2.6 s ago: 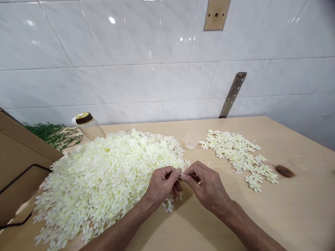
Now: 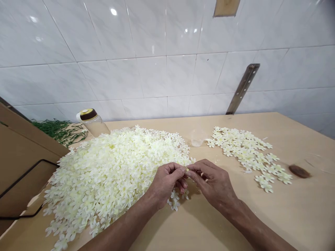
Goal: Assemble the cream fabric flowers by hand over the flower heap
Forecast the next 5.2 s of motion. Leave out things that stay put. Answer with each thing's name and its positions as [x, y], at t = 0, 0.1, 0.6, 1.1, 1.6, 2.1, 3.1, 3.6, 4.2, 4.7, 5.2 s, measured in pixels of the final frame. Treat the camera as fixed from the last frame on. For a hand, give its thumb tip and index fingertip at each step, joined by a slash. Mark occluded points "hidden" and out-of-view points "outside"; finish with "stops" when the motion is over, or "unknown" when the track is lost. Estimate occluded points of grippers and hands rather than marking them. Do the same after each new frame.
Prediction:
small cream fabric flower sprig: [186, 171] [187, 171] [189, 168] [185, 164] [186, 170] [189, 171] [190, 172] [192, 169] [189, 171] stops
left hand: [188, 167]/[187, 175] [189, 168]/[187, 176] [188, 167]/[186, 176] [181, 161]/[180, 169] [188, 167]/[187, 176] [189, 167]/[189, 176] [190, 169]/[190, 176] [192, 170]/[190, 175] [188, 168]/[189, 174] stops
right hand: [190, 171]/[188, 170] [190, 171]/[188, 172] [194, 163]/[197, 176] [194, 167]/[192, 166] [191, 172]/[186, 170] [194, 169]/[190, 173] [195, 168]/[196, 176] [195, 166]/[196, 177] [191, 168]/[190, 173] stops

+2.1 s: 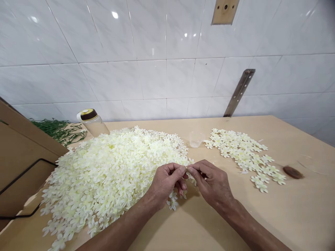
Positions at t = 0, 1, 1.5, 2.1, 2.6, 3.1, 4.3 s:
small cream fabric flower sprig: [187, 171] [188, 172] [190, 169] [187, 171] [188, 168] [187, 170] [188, 163]
left hand: [187, 167]/[187, 176] [188, 168]/[188, 176] [190, 169]/[188, 175] [187, 168]/[187, 173] [187, 168]/[187, 175] [187, 167]/[186, 174] [182, 162]/[180, 170]
right hand: [192, 169]/[189, 173] [193, 168]/[194, 176] [193, 166]/[194, 177] [189, 167]/[189, 173] [190, 167]/[189, 176] [189, 167]/[188, 174] [199, 157]/[195, 168]

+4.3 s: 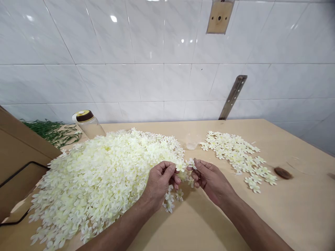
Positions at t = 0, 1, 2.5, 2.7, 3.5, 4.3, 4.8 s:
small cream fabric flower sprig: [185, 165] [182, 173] [183, 172] [183, 172] [182, 170] [182, 173] [184, 173]
left hand: [179, 164]/[177, 172] [181, 168]/[181, 176] [184, 172]/[181, 174] [183, 171]/[181, 171] [180, 170]/[179, 176] [180, 170]/[179, 175] [182, 171]/[183, 177]
right hand: [195, 159]/[191, 170] [186, 171]/[185, 174] [187, 167]/[185, 178] [186, 168]/[188, 177] [186, 169]/[188, 178] [185, 174]/[185, 173] [182, 175]/[188, 173]

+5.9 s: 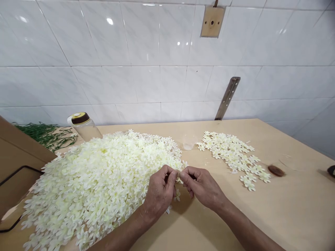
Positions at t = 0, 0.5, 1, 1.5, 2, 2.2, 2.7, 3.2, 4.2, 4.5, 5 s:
left hand: [178, 172]/[176, 181] [177, 169]/[175, 177] [179, 171]/[178, 178] [175, 167]/[174, 173] [179, 169]/[177, 176] [178, 169]/[175, 178] [177, 172]/[178, 177] [174, 169]/[173, 176] [178, 171]/[177, 174] stops
right hand: [180, 174]/[186, 186] [180, 172]/[184, 183] [177, 177]/[184, 188] [179, 172]/[180, 180] [181, 171]/[183, 183] [177, 176]/[181, 183] [181, 172]/[184, 180] [183, 171]/[184, 176] [183, 168]/[188, 183] [184, 167]/[184, 176] [183, 168]/[184, 177]

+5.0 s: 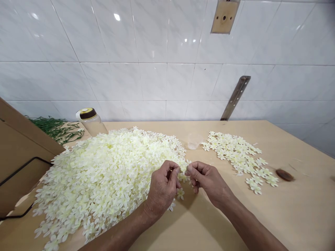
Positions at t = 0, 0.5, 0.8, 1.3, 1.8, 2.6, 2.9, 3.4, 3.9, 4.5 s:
left hand: [179, 168]/[179, 172] [173, 163]/[173, 165] [173, 161]/[172, 164] [177, 164]/[176, 167] [183, 170]/[183, 174] [182, 167]/[181, 173] [182, 167]/[180, 174] [181, 167]/[180, 174] [182, 168]/[181, 174] [181, 163]/[178, 169]
right hand: [189, 166]/[189, 176] [195, 161]/[194, 172] [193, 162]/[194, 172] [187, 168]/[184, 167] [188, 168]/[194, 182] [187, 168]/[190, 181] [185, 172]/[187, 181] [184, 173]/[187, 180] [183, 176]/[190, 183] [183, 178]/[185, 183]

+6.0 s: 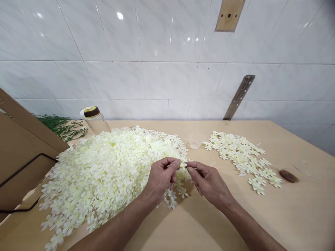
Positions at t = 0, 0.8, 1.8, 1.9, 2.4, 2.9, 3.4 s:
small cream fabric flower sprig: [183, 165] [188, 172] [184, 167] [183, 166] [182, 164] [186, 169] [187, 171]
left hand: [181, 161]/[180, 167] [187, 166]/[186, 173] [180, 160]/[179, 167] [178, 159]/[177, 166] [175, 155]/[173, 162] [184, 164]/[182, 170] [186, 166]/[185, 174]
right hand: [189, 168]/[184, 166] [189, 170]/[192, 182] [188, 170]/[190, 180] [188, 169]/[191, 179] [191, 167]/[190, 174] [190, 168]/[183, 169] [189, 169]/[193, 180]

